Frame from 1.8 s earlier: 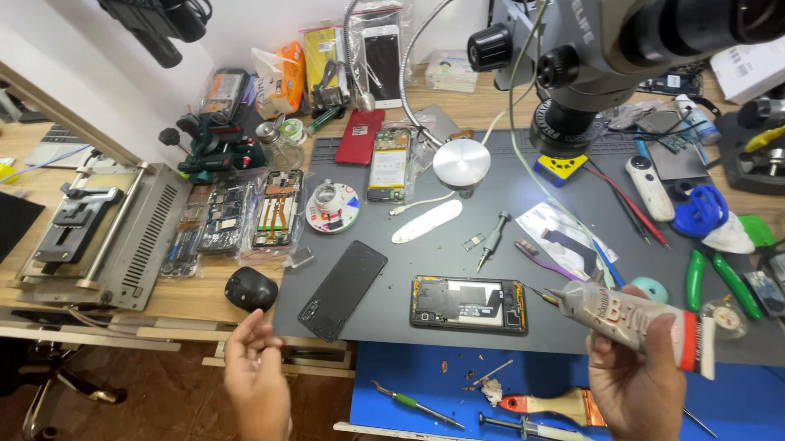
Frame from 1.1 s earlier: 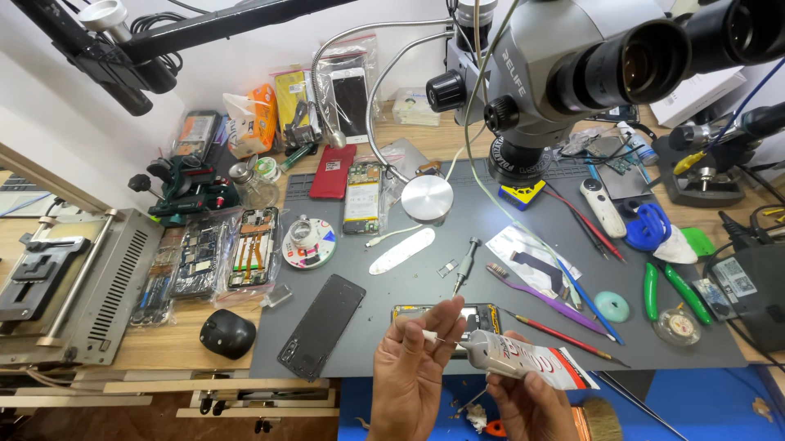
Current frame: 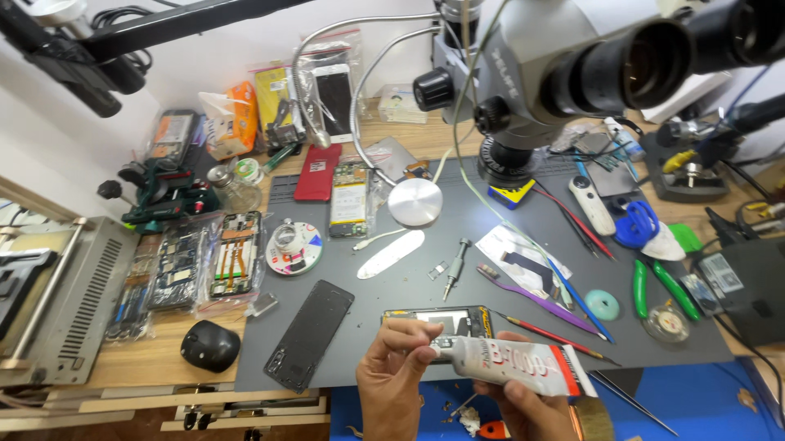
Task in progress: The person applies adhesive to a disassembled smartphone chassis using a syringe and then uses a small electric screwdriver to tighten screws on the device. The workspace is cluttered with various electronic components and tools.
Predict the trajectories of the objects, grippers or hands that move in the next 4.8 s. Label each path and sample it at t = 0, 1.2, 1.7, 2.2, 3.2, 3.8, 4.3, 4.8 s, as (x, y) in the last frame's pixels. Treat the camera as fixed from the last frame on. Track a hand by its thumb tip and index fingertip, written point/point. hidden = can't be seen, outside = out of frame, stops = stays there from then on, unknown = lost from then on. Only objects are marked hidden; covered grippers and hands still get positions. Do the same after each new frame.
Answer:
B-7000 glue tube: (515, 364) (571, 231) (568, 235) stops
small white glue cap with pin: (429, 349) hidden hidden hidden (595, 290) stops
gray precision screwdriver: (456, 267) (456, 267) (456, 267) (456, 267) (465, 268) (522, 311) (517, 345) (513, 344)
left hand: (432, 346)/(425, 347) (424, 346)/(432, 329) unknown
right hand: (508, 385)/(503, 338) (565, 260)/(595, 227) unknown

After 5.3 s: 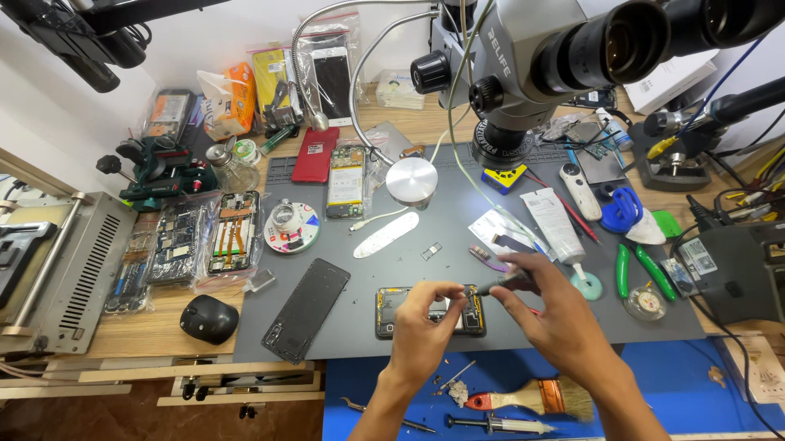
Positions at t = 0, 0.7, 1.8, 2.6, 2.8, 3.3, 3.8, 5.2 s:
gray precision screwdriver: (508, 283) (489, 275) (476, 280) (481, 280) (478, 281) (490, 278) (517, 301) (523, 291)
left hand: (464, 301)/(462, 291) (409, 289)/(413, 271) (373, 272)/(374, 271) (388, 281)/(390, 282) (443, 315)/(445, 309) (453, 319)/(454, 315) (446, 313)/(444, 300) (398, 261)/(394, 262)
right hand: (498, 296)/(499, 264) (481, 294)/(484, 260) (480, 300)/(478, 279) (480, 297)/(481, 277) (480, 294)/(477, 278) (491, 292)/(499, 267) (527, 311)/(554, 286) (532, 305)/(565, 281)

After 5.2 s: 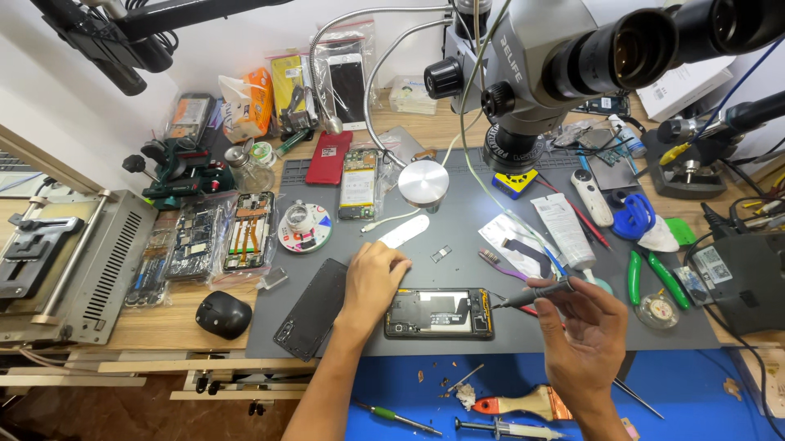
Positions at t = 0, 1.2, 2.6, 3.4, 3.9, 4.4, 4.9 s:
gray precision screwdriver: (532, 294) (516, 296) (496, 303) (494, 294) (488, 302) stops
left hand: (408, 264)/(404, 264) (471, 319)/(463, 306) (478, 326)/(478, 306) (443, 318)/(453, 303) (398, 296)/(404, 284) (403, 259)/(406, 257) (408, 262)/(405, 263)
right hand: (540, 308)/(574, 285) (524, 307)/(549, 284) (498, 322)/(513, 287) (492, 315)/(502, 282) (492, 314)/(487, 291) stops

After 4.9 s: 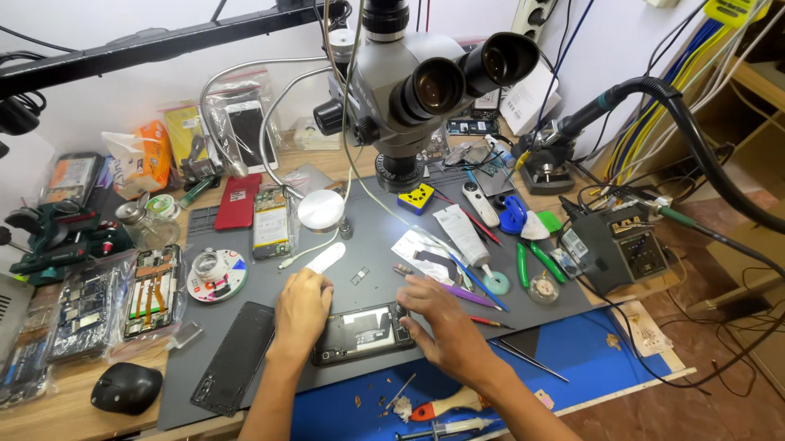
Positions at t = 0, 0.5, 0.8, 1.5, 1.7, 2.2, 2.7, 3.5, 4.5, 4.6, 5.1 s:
gray precision screwdriver: (402, 311) (404, 308) (403, 305) (408, 299) (420, 300) (420, 305) (416, 310) (412, 294) (407, 305) (407, 303) (415, 303)
left hand: (329, 289)/(327, 291) (326, 286)/(325, 289) (351, 311)/(351, 301) (373, 333)/(374, 320) (381, 336)/(374, 318) (387, 336)/(377, 320) (383, 333)/(373, 319) (372, 339)/(376, 330) (322, 294)/(324, 289) (324, 290)/(324, 286) (330, 293)/(327, 295)
right hand: (405, 322)/(398, 302) (405, 317)/(401, 299) (401, 317)/(401, 303) (408, 317)/(411, 288) (424, 309)/(439, 279) (425, 315)/(443, 283) (421, 321)/(439, 288) (415, 312)/(416, 278) (418, 315)/(410, 300) stops

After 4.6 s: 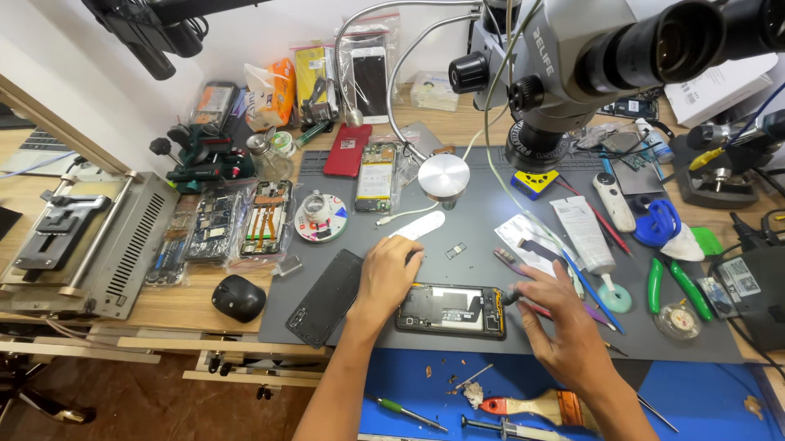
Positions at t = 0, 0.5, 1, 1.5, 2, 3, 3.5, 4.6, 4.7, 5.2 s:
gray precision screwdriver: (513, 295) (522, 297) (514, 295) (514, 286) (516, 292) (530, 296) (529, 298) (503, 307) stops
left hand: (419, 256)/(419, 253) (422, 260)/(418, 261) (421, 255)/(417, 258) (457, 297)/(457, 295) (462, 310)/(463, 305) (481, 321)/(474, 310) (484, 320)/(476, 309) (478, 330)/(478, 328) (477, 329)/(478, 326) (474, 302)/(476, 294)
right hand: (521, 310)/(518, 289) (516, 309)/(522, 292) (510, 309)/(519, 287) (510, 303)/(517, 285) (510, 304)/(516, 287) (535, 307)/(558, 278) (533, 310)/(562, 281) (505, 330)/(508, 297) (503, 331)/(506, 300) (507, 329)/(505, 307)

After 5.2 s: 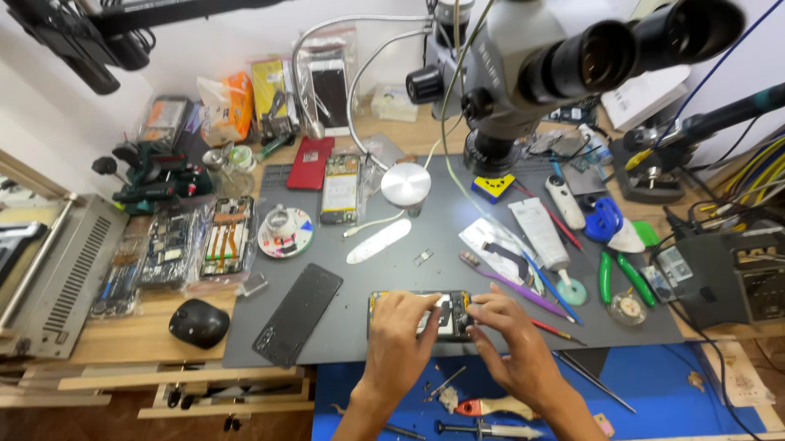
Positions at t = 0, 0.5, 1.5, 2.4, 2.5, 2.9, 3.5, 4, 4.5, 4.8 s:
gray precision screwdriver: (470, 316) (471, 320) (463, 314) (466, 320) (466, 322) (471, 329) (470, 328) (464, 325) (485, 316) (487, 316)
left hand: (440, 310)/(441, 302) (519, 223)/(501, 156) (371, 277)/(377, 269) (416, 268)/(422, 255) (384, 275)/(392, 264) (372, 280)/(379, 273) stops
right hand: (472, 335)/(468, 312) (467, 338)/(470, 319) (466, 340)/(463, 324) (473, 337)/(466, 320) (467, 341)/(464, 326) (469, 340)/(475, 326) (465, 341)/(471, 327) (465, 341)/(469, 322) (484, 335)/(495, 301) (487, 335)/(495, 301)

